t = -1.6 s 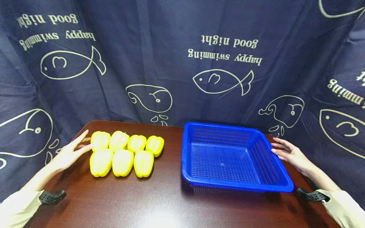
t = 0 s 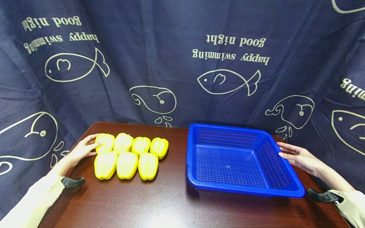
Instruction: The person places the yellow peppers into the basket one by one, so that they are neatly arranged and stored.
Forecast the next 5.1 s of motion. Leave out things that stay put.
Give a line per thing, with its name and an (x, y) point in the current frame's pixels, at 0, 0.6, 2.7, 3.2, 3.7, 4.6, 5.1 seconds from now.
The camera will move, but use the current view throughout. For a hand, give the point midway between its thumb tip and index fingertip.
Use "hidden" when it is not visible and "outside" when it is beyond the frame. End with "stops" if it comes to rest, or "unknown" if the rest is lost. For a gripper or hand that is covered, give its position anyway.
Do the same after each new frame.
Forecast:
yellow bell pepper: (105, 142) (104, 143) (97, 135) (109, 135) (126, 134) (156, 137) (175, 138)
left hand: (100, 139) (100, 140) (88, 131) (103, 129) (120, 128) (151, 131) (170, 130)

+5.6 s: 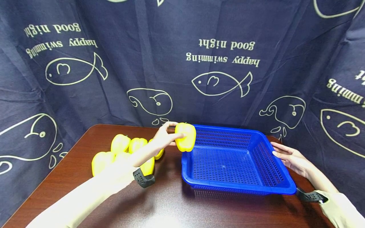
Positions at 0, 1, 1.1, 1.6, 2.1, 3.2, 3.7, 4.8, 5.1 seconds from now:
yellow bell pepper: (185, 137) (216, 137) (218, 136) (228, 134) (235, 138) (246, 146) (245, 151) (249, 153) (248, 153)
left hand: (182, 131) (214, 129) (216, 129) (227, 128) (234, 131) (245, 141) (245, 146) (247, 149) (247, 150)

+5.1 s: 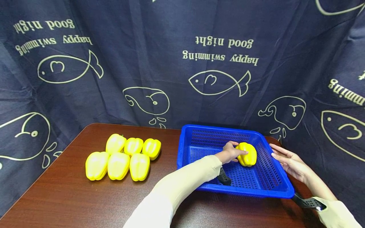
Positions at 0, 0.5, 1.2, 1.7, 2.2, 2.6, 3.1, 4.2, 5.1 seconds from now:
left hand: (245, 151) (243, 147) (235, 135) (220, 130) (200, 128) (178, 126) (157, 129) (117, 131) (91, 142)

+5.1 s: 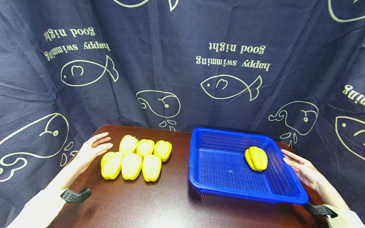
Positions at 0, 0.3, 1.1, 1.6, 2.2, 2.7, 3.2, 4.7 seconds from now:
yellow bell pepper: (112, 165) (112, 165) (112, 165) (111, 166) (111, 166) (111, 166) (109, 165) (119, 154)
left hand: (108, 141) (103, 147) (105, 155) (107, 158) (107, 159) (106, 159) (103, 157) (113, 145)

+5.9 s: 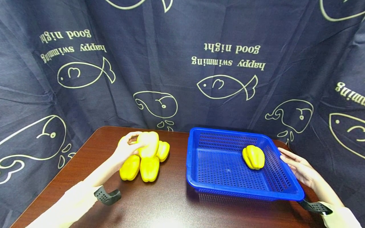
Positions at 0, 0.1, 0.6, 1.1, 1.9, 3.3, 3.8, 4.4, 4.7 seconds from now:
yellow bell pepper: (148, 144) (150, 145) (161, 145) (175, 142) (197, 141) (228, 139) (234, 142) (237, 149) (237, 152)
left hand: (143, 139) (145, 139) (157, 138) (171, 135) (195, 134) (227, 131) (233, 135) (237, 144) (237, 146)

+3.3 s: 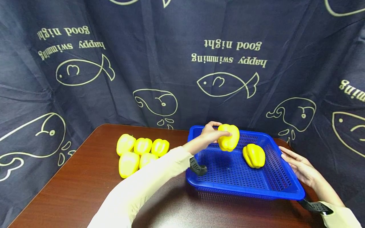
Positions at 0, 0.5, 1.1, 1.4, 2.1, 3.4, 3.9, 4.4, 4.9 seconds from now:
yellow bell pepper: (228, 137) (234, 141) (237, 148) (237, 151) (236, 153) stops
left hand: (227, 130) (233, 134) (237, 143) (237, 145) (236, 147) (237, 149) (237, 150) (236, 148) (230, 140)

